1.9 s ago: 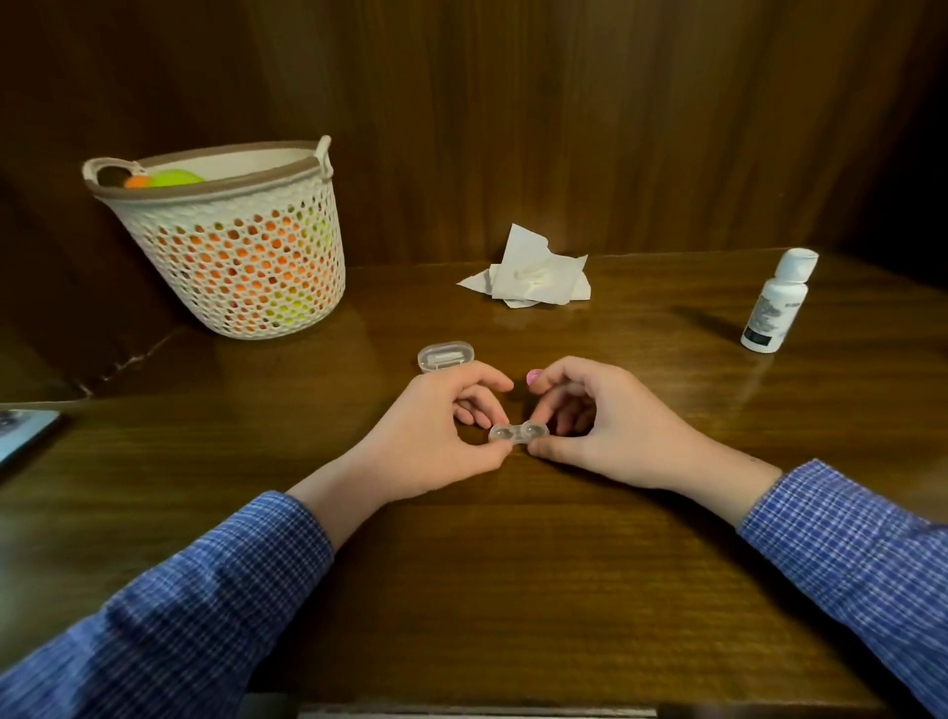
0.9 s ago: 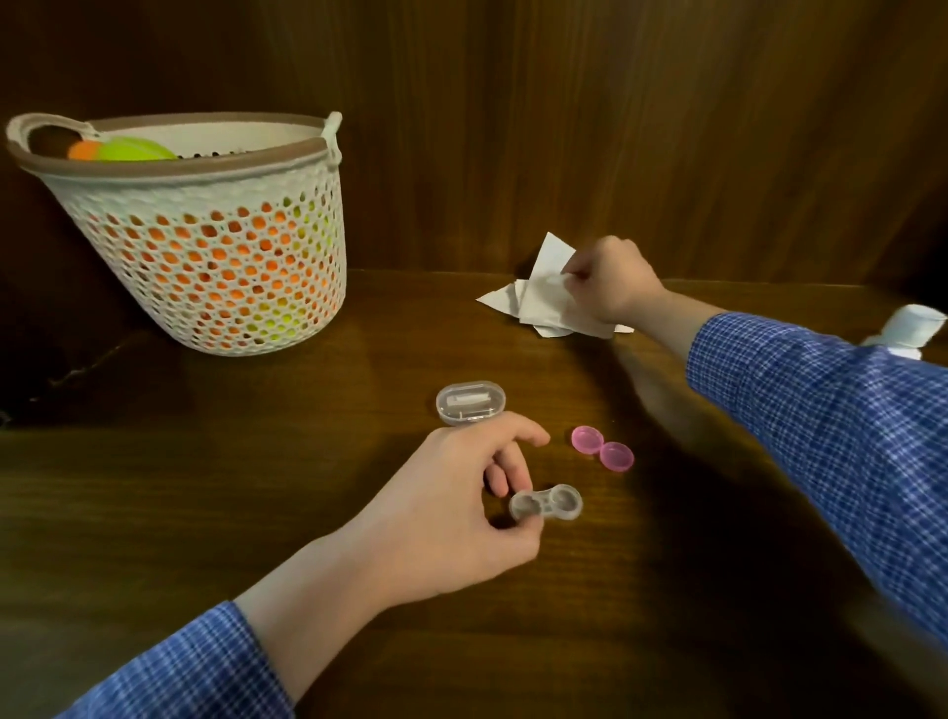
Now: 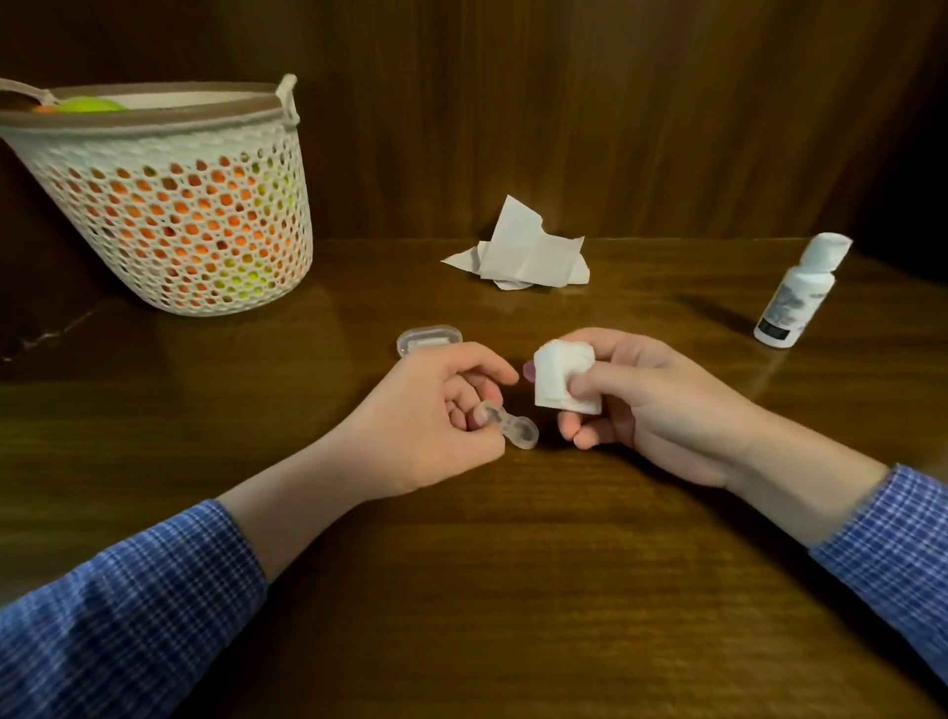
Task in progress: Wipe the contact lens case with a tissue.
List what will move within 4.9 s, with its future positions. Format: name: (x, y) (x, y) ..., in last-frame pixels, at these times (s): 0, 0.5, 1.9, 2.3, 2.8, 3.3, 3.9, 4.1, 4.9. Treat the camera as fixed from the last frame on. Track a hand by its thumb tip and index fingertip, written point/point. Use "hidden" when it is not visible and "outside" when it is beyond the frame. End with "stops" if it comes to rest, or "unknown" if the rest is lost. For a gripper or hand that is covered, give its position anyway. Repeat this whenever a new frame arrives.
clear contact lens case: (508, 424) (500, 423) (510, 380) (508, 380) (505, 375) stops
folded white tissue: (566, 377) (555, 420) (541, 406) (540, 399) (542, 396) (541, 397) (537, 389) stops
left hand: (498, 438)/(522, 381) (495, 439)/(520, 410) (502, 402)/(520, 380) (500, 404)/(514, 398) (503, 399)/(521, 378) (498, 405)/(518, 388) (502, 392)/(521, 365) (503, 392)/(520, 368) (499, 399)/(512, 401)
right hand: (562, 386)/(529, 361) (539, 409)/(522, 397) (509, 386)/(505, 376) (505, 390)/(508, 387) (504, 383)/(518, 385) (499, 389)/(514, 394) (505, 379)/(513, 382) (506, 375)/(508, 380) (497, 391)/(505, 389)

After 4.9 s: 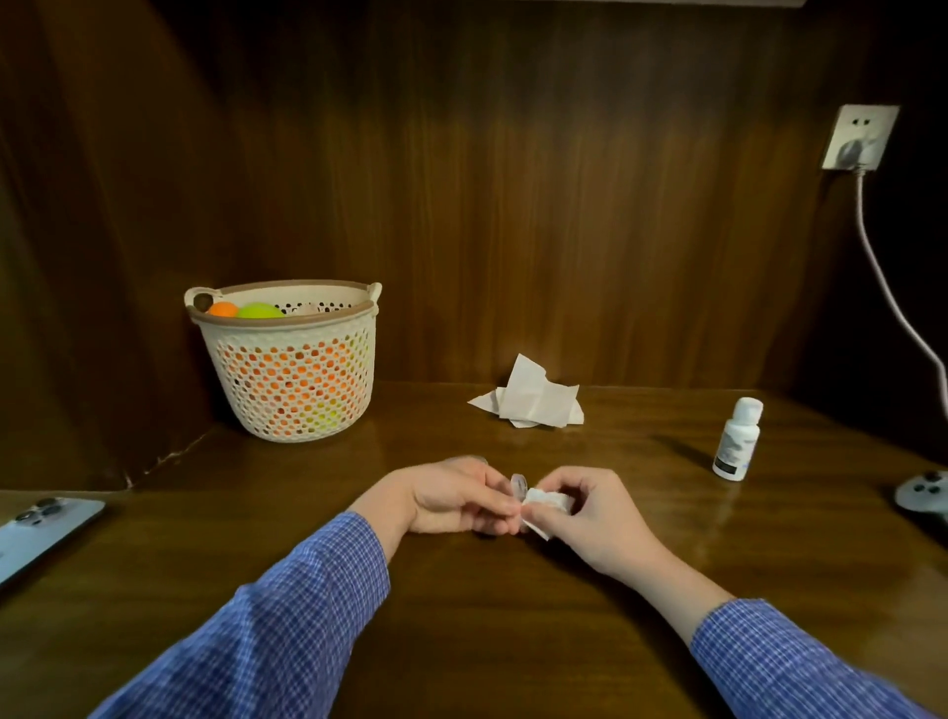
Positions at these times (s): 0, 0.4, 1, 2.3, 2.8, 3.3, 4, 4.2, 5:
clear contact lens case: (520, 494) (516, 490) (520, 494) (534, 488) (545, 493) (534, 507) (521, 471) (528, 479) (535, 475)
folded white tissue: (547, 508) (546, 500) (549, 507) (561, 494) (567, 482) (563, 494) (570, 478) (557, 494) (564, 495)
left hand: (520, 515)/(530, 516) (524, 513)/(534, 489) (522, 516)/(536, 507) (535, 501)/(546, 476) (518, 497)/(536, 461) (532, 496)/(542, 478) (514, 461)/(522, 436) (524, 467)/(536, 450) (531, 488)/(550, 502)
right hand: (519, 509)/(525, 507) (518, 495)/(527, 495) (518, 507)/(527, 504) (537, 498)/(530, 491) (550, 471)/(552, 471) (534, 482)/(547, 493) (548, 477)/(545, 469) (531, 491)/(531, 485) (532, 485)/(539, 491)

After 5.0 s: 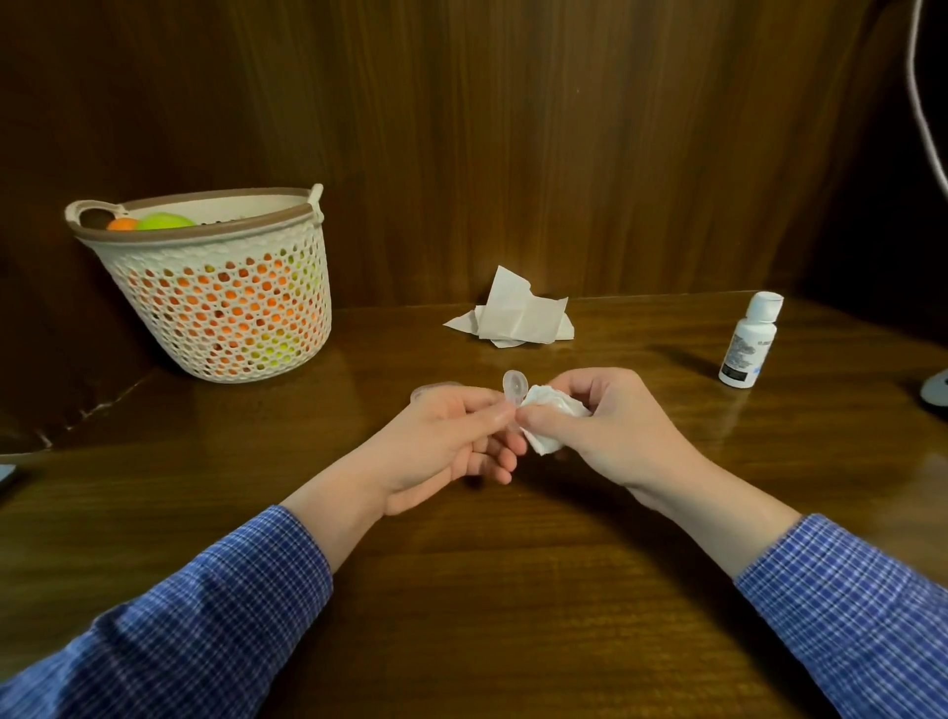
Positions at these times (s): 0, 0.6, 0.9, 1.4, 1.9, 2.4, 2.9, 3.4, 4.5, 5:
clear contact lens case: (517, 396) (519, 414) (519, 413) (520, 392) (509, 442) (527, 414) (507, 416) (512, 422) (516, 428) (512, 436)
left hand: (512, 412)/(535, 426) (516, 426)/(526, 441) (515, 431)/(523, 443) (517, 400)/(530, 406) (516, 428)/(531, 431) (506, 435)/(523, 402) (512, 411)/(528, 396) (512, 421)/(526, 401) (515, 428)/(530, 408) (518, 427)/(532, 419)
right hand: (514, 408)/(522, 414) (507, 439)/(520, 437) (505, 436)/(524, 431) (523, 404)/(531, 412) (521, 425)/(524, 425) (513, 421)/(511, 421) (520, 401)/(528, 401) (519, 401)/(530, 400) (515, 403)/(526, 404) (515, 416)/(524, 412)

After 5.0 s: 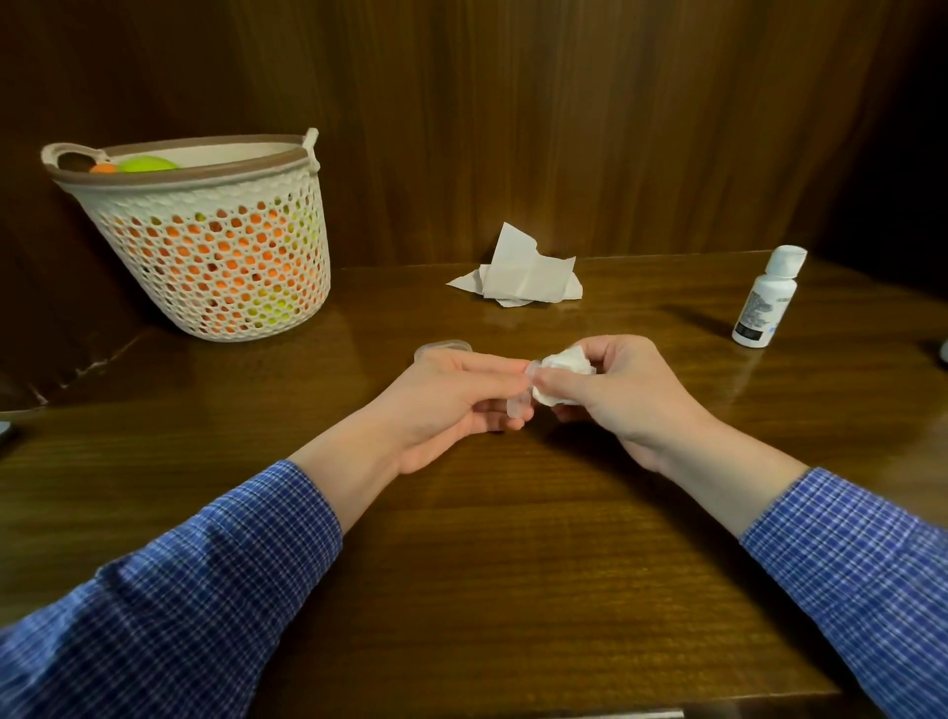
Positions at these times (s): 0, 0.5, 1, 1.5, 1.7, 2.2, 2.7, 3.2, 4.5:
clear contact lens case: (521, 393) (519, 392) (520, 378) (516, 382) (518, 384) (512, 366) (516, 367) (509, 352) (525, 382)
folded white tissue: (561, 375) (560, 372) (563, 356) (558, 368) (554, 368) (538, 377) (539, 375) (545, 379) (554, 370)
left hand: (527, 384)/(542, 377) (521, 387)/(539, 386) (520, 371)/(537, 351) (512, 372)/(527, 346) (517, 372)/(532, 350) (513, 355)/(524, 353) (514, 356)/(531, 353) (510, 344)/(514, 308) (523, 367)/(529, 359)
right hand: (524, 373)/(534, 369) (528, 371)/(530, 374) (540, 357)/(531, 345) (534, 368)/(528, 361) (529, 374)/(525, 365) (523, 374)/(512, 359) (519, 365)/(510, 352) (530, 385)/(510, 375) (529, 374)/(521, 359)

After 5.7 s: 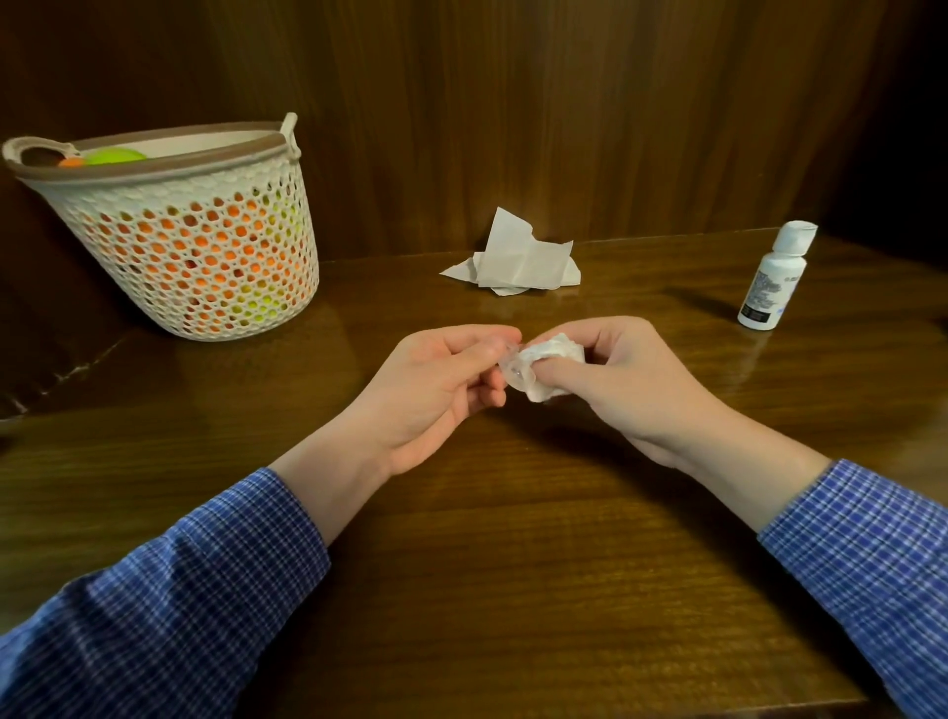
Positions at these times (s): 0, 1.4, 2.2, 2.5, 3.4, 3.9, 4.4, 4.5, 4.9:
clear contact lens case: (512, 368) (500, 367) (465, 402) (471, 407) stops
folded white tissue: (550, 366) (567, 349) (591, 379) (580, 375) (550, 352) (533, 374) (541, 365) (544, 363) (536, 385)
pink lens case cap: hidden hidden (557, 379) (547, 374) (503, 359) (508, 370) (513, 358) (514, 358) (506, 384)
left hand: (500, 349)/(520, 337) (495, 381)/(489, 327) (480, 403)/(491, 351) (490, 392)/(505, 358) (494, 360)/(531, 354) (496, 377)/(529, 366) (509, 384)/(513, 326) (492, 355)/(507, 339) (502, 381)/(534, 380)
right hand: (527, 366)/(512, 356) (541, 355)/(548, 340) (556, 391)/(554, 379) (545, 390)/(545, 373) (531, 356)/(520, 338) (507, 374)/(505, 370) (513, 359)/(495, 364) (516, 363)/(503, 366) (506, 389)/(510, 381)

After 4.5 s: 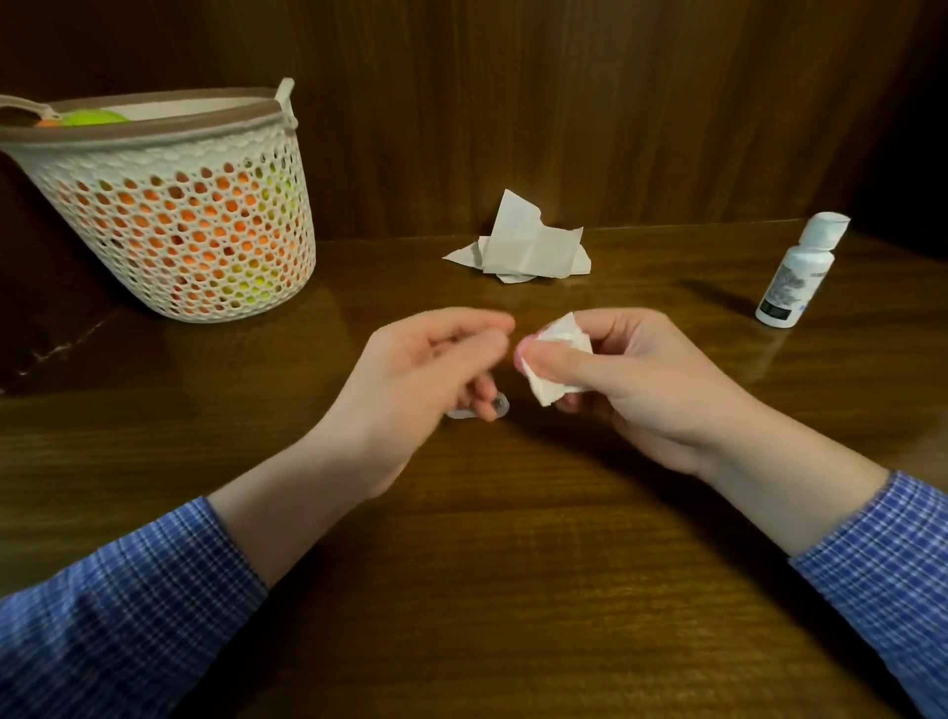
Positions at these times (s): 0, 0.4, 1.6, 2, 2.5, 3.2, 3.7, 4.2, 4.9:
folded white tissue: (557, 359) (548, 383) (551, 374) (560, 361) (574, 366) (576, 384) (577, 383) (574, 366) (582, 336)
pink lens case cap: (524, 353) (515, 380) (516, 361) (508, 363) (481, 337) (492, 362) hidden hidden hidden
pink lens case cap: (544, 362) (544, 362) (544, 362) (544, 362) (544, 362) (544, 362) (547, 366) (537, 349) (538, 336)
left hand: (501, 349)/(515, 331) (511, 378)/(544, 377) (503, 368)/(524, 373) (507, 361)/(512, 327) (493, 344)/(494, 322) (514, 353)/(506, 298) (519, 352)/(533, 333) (540, 341)/(555, 358) (538, 342)/(560, 326)
right hand: (527, 358)/(512, 361) (516, 387)/(518, 378) (512, 367)/(510, 367) (525, 352)/(523, 366) (541, 361)/(544, 350) (545, 386)/(542, 380) (547, 381)/(546, 379) (551, 365)/(537, 357) (558, 325)/(554, 321)

